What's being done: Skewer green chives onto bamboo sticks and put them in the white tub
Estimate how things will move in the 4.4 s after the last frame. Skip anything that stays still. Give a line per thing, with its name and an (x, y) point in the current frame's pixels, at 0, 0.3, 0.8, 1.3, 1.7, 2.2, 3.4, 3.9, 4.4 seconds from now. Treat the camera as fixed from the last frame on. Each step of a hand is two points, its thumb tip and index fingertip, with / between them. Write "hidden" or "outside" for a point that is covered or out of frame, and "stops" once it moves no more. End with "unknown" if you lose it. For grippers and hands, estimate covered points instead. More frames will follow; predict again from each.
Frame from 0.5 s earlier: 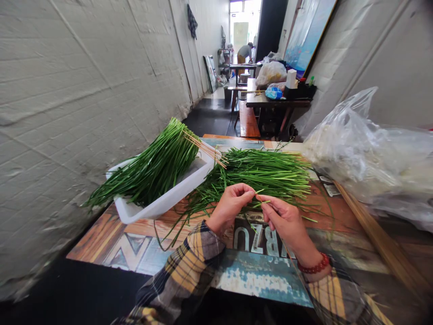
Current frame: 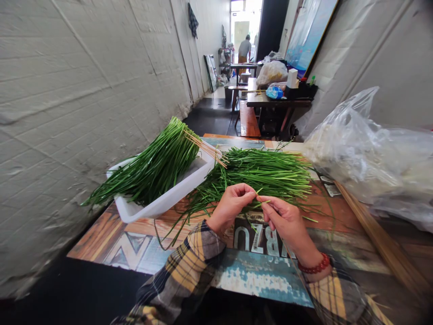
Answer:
bamboo skewer: (276, 227) (276, 229) (278, 230) (283, 233) (282, 233) (298, 242) (282, 237) (308, 254) (334, 295)
small bunch of green chives: (253, 200) (254, 200) (257, 201) (255, 201) (260, 201) (257, 198) (264, 199) (268, 199) (259, 209)
left hand: (258, 193)/(255, 200) (259, 195)/(256, 200) (261, 198)/(259, 204) (242, 178)/(248, 179) (263, 195)/(268, 200) (228, 172)/(237, 175) (266, 200)/(263, 209) (259, 206)/(266, 196) (210, 196)/(220, 188)
right hand: (262, 204)/(256, 200) (261, 203)/(257, 202) (263, 202)/(262, 193) (269, 198)/(269, 195) (267, 200)/(267, 196) (284, 194)/(284, 189) (265, 203)/(263, 192) (288, 195)/(283, 197) (319, 220)/(313, 220)

